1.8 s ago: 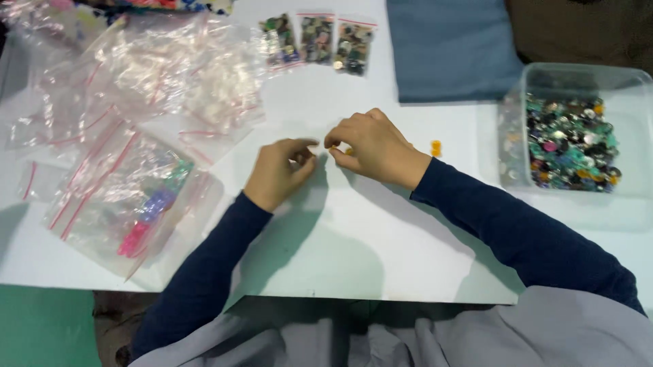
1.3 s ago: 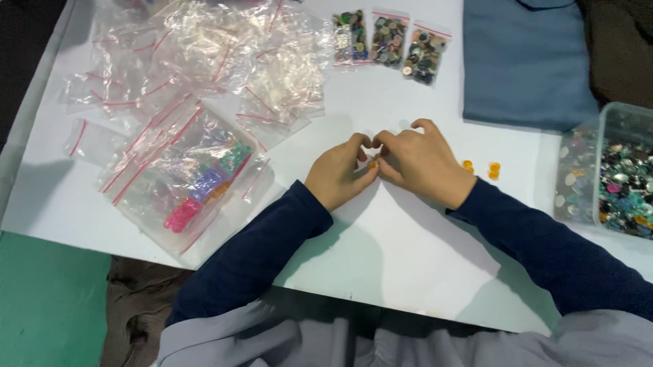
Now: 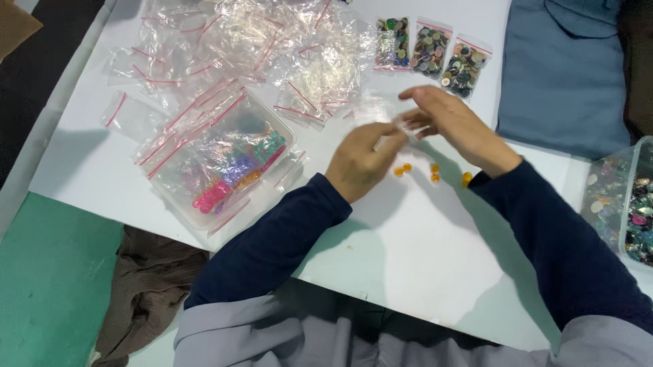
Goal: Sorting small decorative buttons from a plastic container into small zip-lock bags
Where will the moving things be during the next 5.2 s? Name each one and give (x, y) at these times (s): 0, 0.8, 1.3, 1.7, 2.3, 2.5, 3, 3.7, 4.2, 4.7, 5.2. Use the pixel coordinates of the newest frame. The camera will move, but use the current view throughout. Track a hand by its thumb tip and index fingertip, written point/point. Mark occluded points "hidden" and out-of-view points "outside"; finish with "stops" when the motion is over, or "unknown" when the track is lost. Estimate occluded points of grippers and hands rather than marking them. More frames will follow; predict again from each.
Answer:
small clear zip-lock bag: (380, 114) (404, 161) (387, 148) (398, 166) (401, 166) (400, 167) (408, 166) (396, 158) (396, 162) (437, 170) (423, 159)
pair of orange buttons: (403, 169) (403, 169) (424, 151) (447, 131) (428, 152) (425, 154) (413, 176) (395, 175) (395, 181) (431, 184) hidden
pair of orange buttons: (435, 172) (435, 172) (435, 172) (435, 172) (435, 172) (435, 172) (435, 172) (435, 172) (455, 154) (467, 149) hidden
left hand: (396, 138)/(403, 133) (405, 140)/(404, 142) (393, 131)/(382, 137) (410, 155)/(393, 149) (412, 160)/(399, 151) (413, 163)/(400, 151) (413, 160)/(410, 146) (388, 124)/(411, 131) (394, 131)/(413, 136) (443, 154)/(459, 150) (414, 119)/(447, 137)
right hand: (418, 92)/(401, 98) (421, 147)/(419, 133) (399, 180)/(394, 176) (445, 141)/(441, 123) (438, 153)/(418, 149) (436, 153)/(421, 149) (426, 152)/(424, 155) (455, 146)/(455, 127) (452, 162)/(450, 149) (470, 156)/(466, 145) (461, 177)/(461, 161)

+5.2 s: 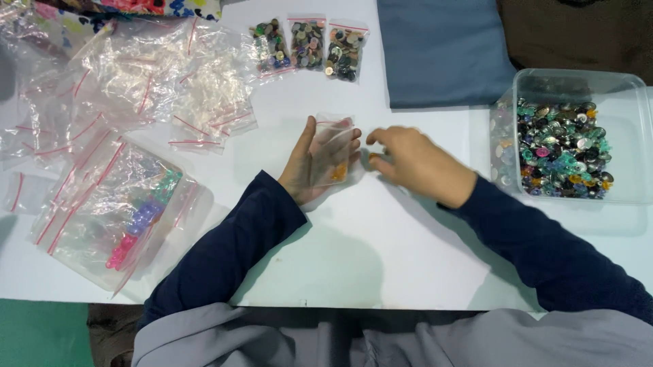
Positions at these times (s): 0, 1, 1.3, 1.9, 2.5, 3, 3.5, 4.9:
small clear zip-lock bag: (333, 153) (342, 163) (335, 158) (346, 167) (341, 161) (349, 168) (340, 153) (348, 127)
left hand: (307, 118)/(351, 124) (323, 128)/(363, 139) (308, 120)/(353, 126) (340, 133)/(369, 142) (319, 121)/(362, 132) (340, 135)/(370, 144) (313, 125)/(355, 125) (346, 145)/(346, 152)
right hand: (370, 160)/(368, 144) (368, 125)/(354, 119) (403, 166)/(399, 150) (361, 146)/(351, 133) (430, 160)/(431, 138) (372, 131)/(364, 116) (359, 124)/(362, 109) (357, 146)/(359, 133)

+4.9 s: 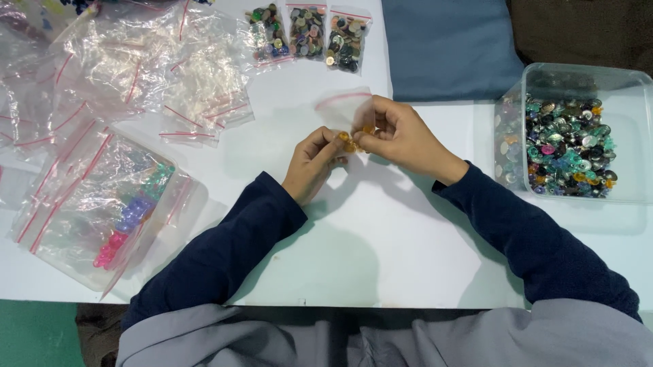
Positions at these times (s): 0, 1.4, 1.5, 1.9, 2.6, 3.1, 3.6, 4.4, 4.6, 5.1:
small clear zip-lock bag: (346, 121) (361, 122) (366, 124) (367, 134) (359, 127) (356, 119) (348, 120) (343, 127) (343, 126) (351, 125)
left hand: (344, 140)/(343, 148) (356, 152)/(362, 144) (356, 154)/(360, 145) (358, 152)/(365, 146) (352, 149)/(351, 145) (353, 148)/(353, 141) (345, 136)/(348, 135) (360, 157)/(356, 146) (363, 156)/(358, 143) (362, 156)/(360, 140)
right hand: (356, 141)/(358, 128) (346, 149)/(336, 138) (347, 145)/(339, 132) (352, 143)/(352, 132) (356, 140)/(351, 116) (361, 131)/(355, 117) (361, 131)/(359, 120) (361, 138)/(362, 129) (364, 136)/(357, 132) (353, 146)/(356, 137)

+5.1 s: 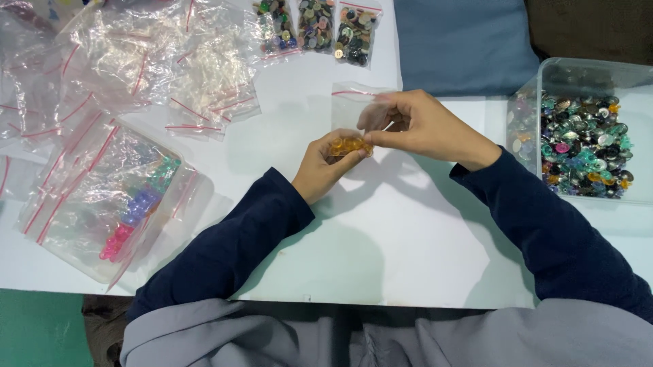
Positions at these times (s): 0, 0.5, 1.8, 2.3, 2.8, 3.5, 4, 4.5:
small clear zip-lock bag: (358, 120) (360, 124) (368, 122) (367, 120) (368, 129) (369, 164) (353, 163) (246, 194)
left hand: (368, 152)/(367, 136) (372, 154)/(366, 140) (355, 138)/(359, 138) (358, 142)/(359, 144) (355, 139)/(359, 136) (356, 138)/(363, 144) (324, 150)/(336, 165) (230, 230)/(212, 197)
right hand: (360, 142)/(363, 133) (358, 141)/(358, 133) (361, 147)/(373, 146) (362, 145)/(364, 142) (365, 150)/(366, 139) (384, 132)/(379, 147) (357, 144)/(359, 167) (258, 197)/(249, 197)

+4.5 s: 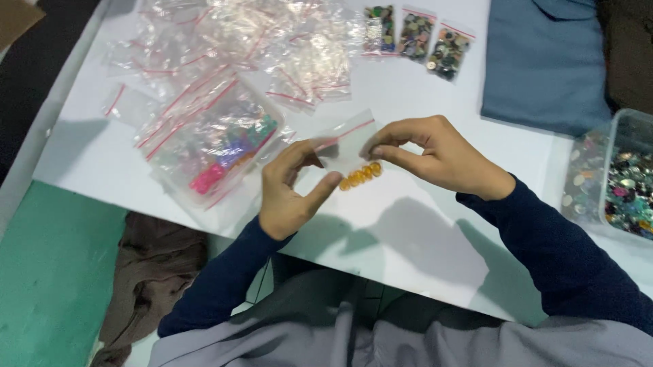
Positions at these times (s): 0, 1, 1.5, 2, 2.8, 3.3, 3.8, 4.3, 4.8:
small clear zip-lock bag: (350, 151) (192, 168) (198, 164) (195, 164) (193, 162) (193, 162) (193, 162) hidden hidden
left hand: (343, 172)/(329, 144) (158, 185)/(121, 178) (209, 190)/(191, 171) (204, 190)/(178, 168) (322, 204)/(317, 195) (389, 187)/(392, 173) (597, 181)/(631, 149) (582, 231)/(636, 155) (582, 199)/(605, 169)
right hand: (373, 150)/(362, 151) (199, 167)/(184, 153) (206, 163)/(190, 142) (207, 163)/(184, 138) (323, 200)/(312, 187) (405, 193)/(402, 174) (626, 204)/(627, 183) (613, 225)/(642, 173) (641, 207)/(647, 173)

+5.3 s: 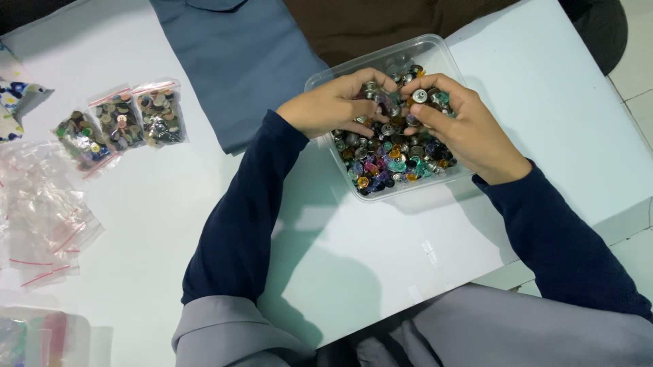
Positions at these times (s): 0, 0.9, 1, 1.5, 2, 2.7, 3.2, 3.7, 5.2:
round black button: hidden hidden hidden hidden hidden hidden hidden (282, 158) (251, 183)
round black button: hidden hidden hidden hidden hidden hidden hidden (402, 104) (272, 174)
left hand: (376, 107)/(393, 92) (386, 148)/(386, 133) (382, 142)/(383, 131) (382, 117)/(382, 112) (398, 103)/(385, 114) (381, 112)/(396, 109) (403, 104)/(410, 99) (288, 160)/(290, 146) (266, 192)/(260, 169)
right hand: (413, 108)/(401, 86) (431, 102)/(407, 85) (432, 105)/(411, 89) (401, 140)/(388, 127) (407, 136)/(414, 139) (397, 147)/(397, 136) (412, 116)/(405, 97) (401, 110)/(397, 99) (272, 187)/(264, 163)

